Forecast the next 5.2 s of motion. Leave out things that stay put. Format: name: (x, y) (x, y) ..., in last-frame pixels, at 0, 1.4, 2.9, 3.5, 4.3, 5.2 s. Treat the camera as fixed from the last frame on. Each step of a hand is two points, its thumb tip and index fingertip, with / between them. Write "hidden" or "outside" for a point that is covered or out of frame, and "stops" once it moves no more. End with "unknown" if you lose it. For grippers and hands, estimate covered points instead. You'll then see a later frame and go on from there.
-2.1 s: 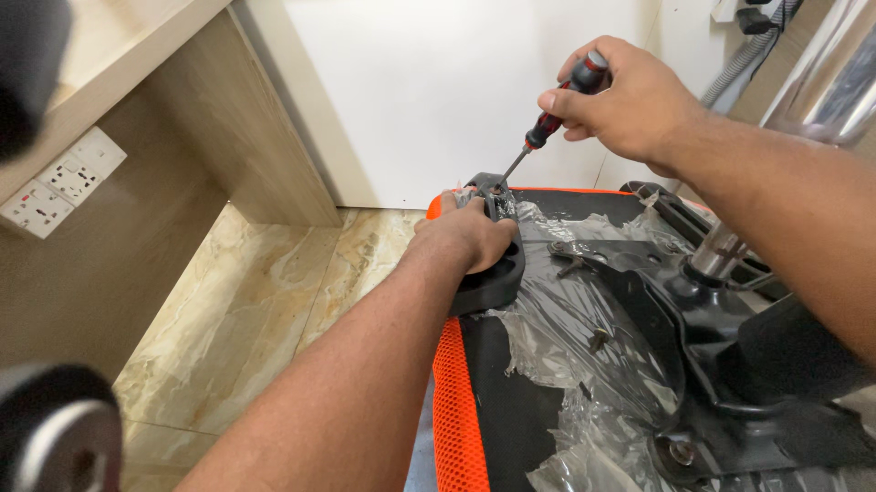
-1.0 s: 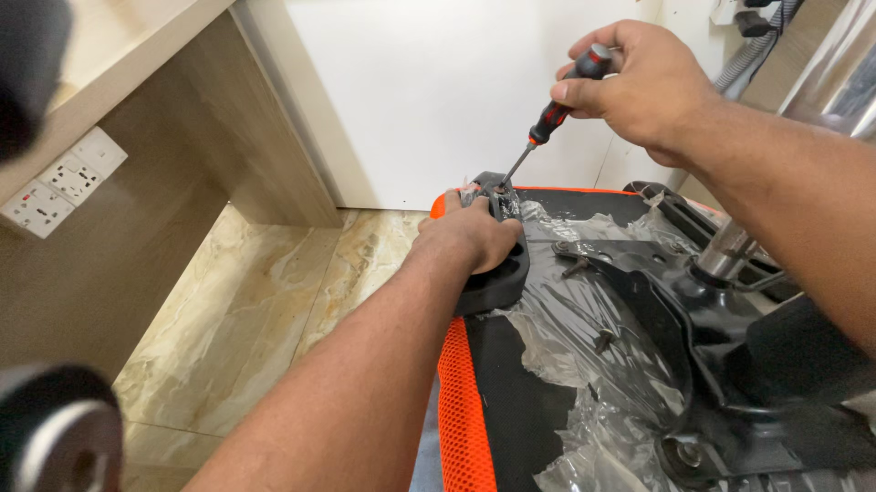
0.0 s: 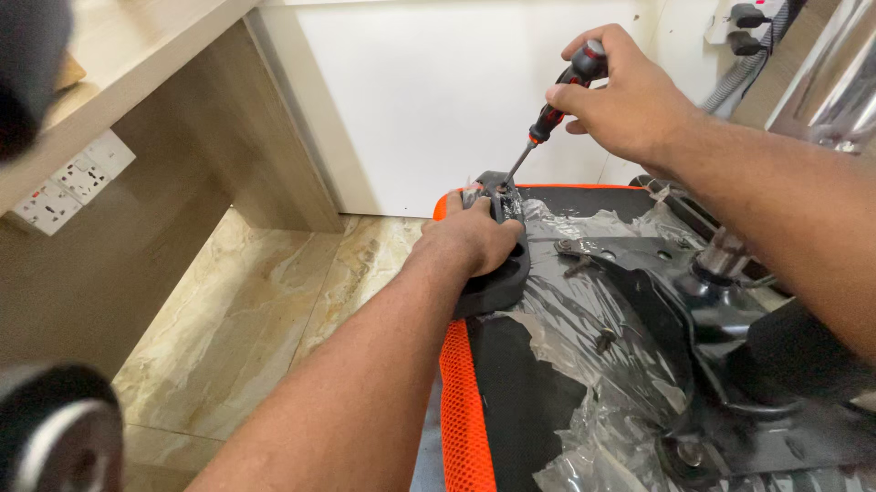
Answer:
black plastic chair armrest: (502, 265) (501, 266) (500, 266) (500, 264) (489, 266) (480, 254)
left hand: (514, 229)/(486, 198) (514, 231)/(485, 203) (513, 230)/(483, 203) (512, 228)/(484, 201) (507, 203)/(501, 194) (503, 210)/(472, 176)
right hand: (557, 97)/(574, 61) (563, 100)/(574, 59) (547, 96)/(568, 74) (554, 101)/(572, 71) (583, 68)/(599, 63) (579, 69)/(598, 52)

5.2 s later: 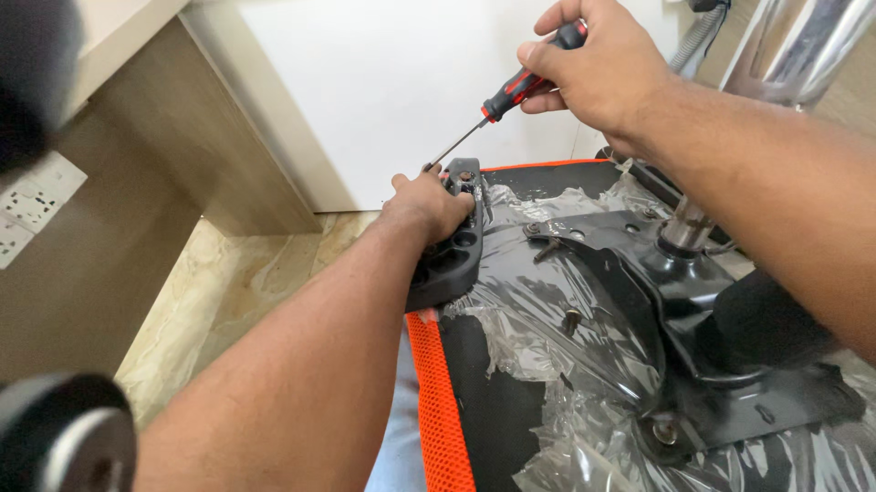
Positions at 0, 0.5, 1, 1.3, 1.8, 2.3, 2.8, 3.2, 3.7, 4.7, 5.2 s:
red and black screwdriver: (512, 93) (529, 87) (525, 109) (524, 108) (518, 98) (527, 95) (521, 100) (520, 96) (519, 97) (517, 101) (506, 97)
left hand: (471, 201)/(438, 170) (463, 193)/(442, 162) (461, 195)/(458, 166) (460, 199)/(454, 169) (456, 169)/(445, 165) (460, 171)/(421, 165) (490, 201)/(435, 177) (482, 202)/(435, 180) (488, 208)/(437, 181) stops
right hand: (527, 53)/(546, 34) (544, 42)/(563, 27) (536, 66)/(554, 50) (537, 64)/(543, 66) (549, 43)/(538, 63) (550, 48)/(543, 63) (529, 59)/(539, 57) (528, 54)/(537, 56) (530, 54)/(538, 55) (527, 61)/(534, 57) (519, 63)/(530, 64)

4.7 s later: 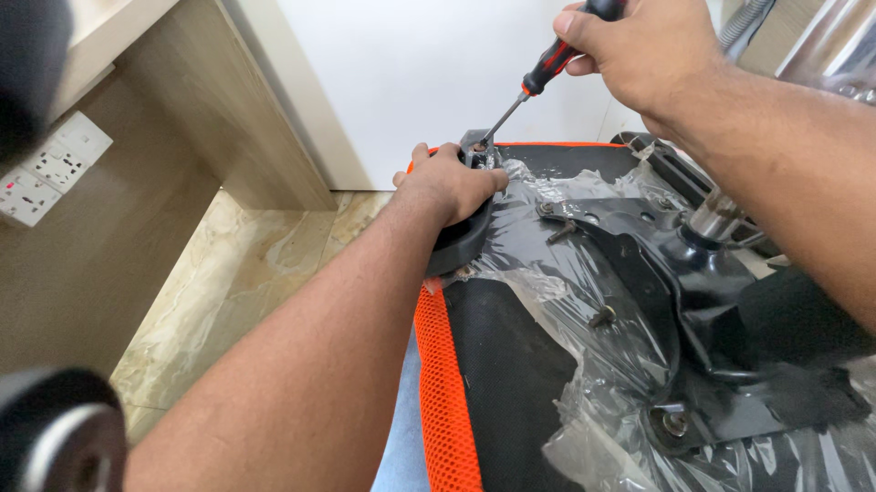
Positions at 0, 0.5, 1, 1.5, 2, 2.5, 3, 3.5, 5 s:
right hand: (563, 20)/(571, 17) (555, 23)/(566, 25) (550, 34)/outside (555, 40)/outside (552, 30)/(561, 8) (550, 26)/outside (545, 36)/outside (555, 38)/outside (548, 37)/(567, 1)

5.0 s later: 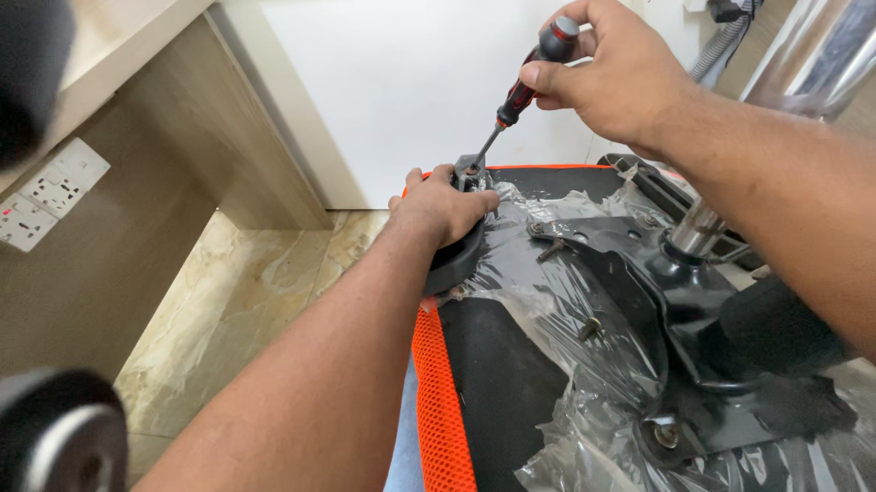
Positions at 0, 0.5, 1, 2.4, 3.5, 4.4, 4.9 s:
red and black screwdriver: (519, 97) (520, 98) (524, 100) (523, 99) (525, 84) stops
black plastic chair armrest: (457, 249) (456, 248) (469, 250) (475, 252) (461, 242) stops
left hand: (496, 204)/(449, 174) (497, 196)/(451, 168) (495, 197)/(450, 173) (499, 196)/(467, 176) (475, 171)/(469, 169) (474, 167)/(464, 171) (472, 163)/(460, 165)
right hand: (529, 71)/(545, 38) (535, 78)/(535, 47) (526, 75)/(545, 59) (533, 77)/(547, 42) (545, 62)/(546, 55) (546, 54)/(560, 26) (545, 56)/(557, 38)

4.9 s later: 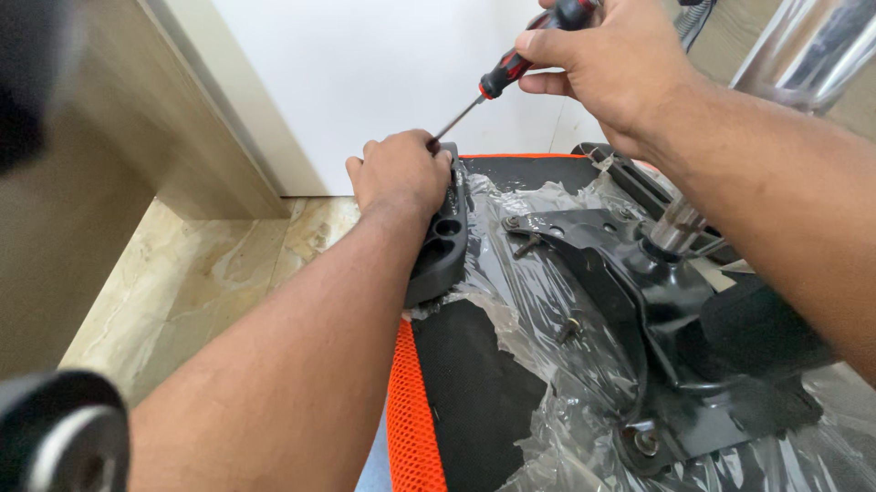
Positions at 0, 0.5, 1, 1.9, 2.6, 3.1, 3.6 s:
right hand: (527, 40)/(540, 20) (524, 44)/(536, 30) (527, 46)/(542, 30) (520, 45)/(530, 35) (524, 50)/(526, 42) stops

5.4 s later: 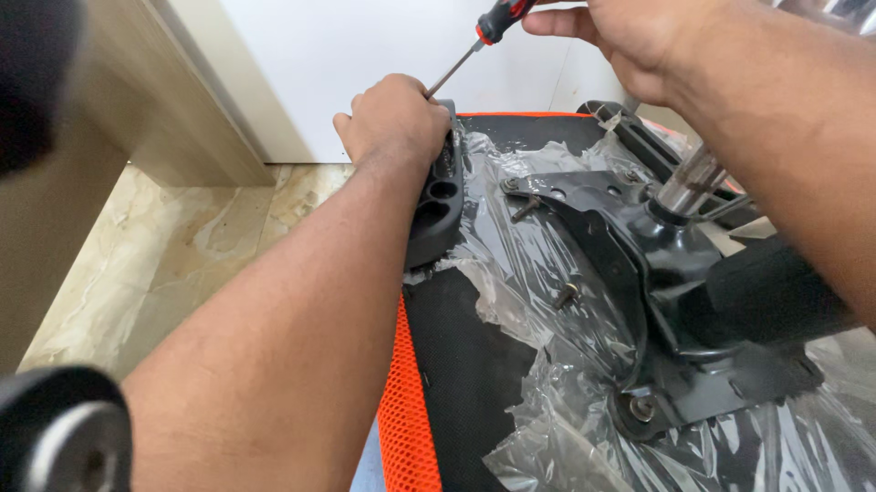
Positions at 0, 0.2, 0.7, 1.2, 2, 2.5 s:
red and black screwdriver: (502, 16) (509, 20) (512, 17) (519, 18) (530, 25) (536, 17)

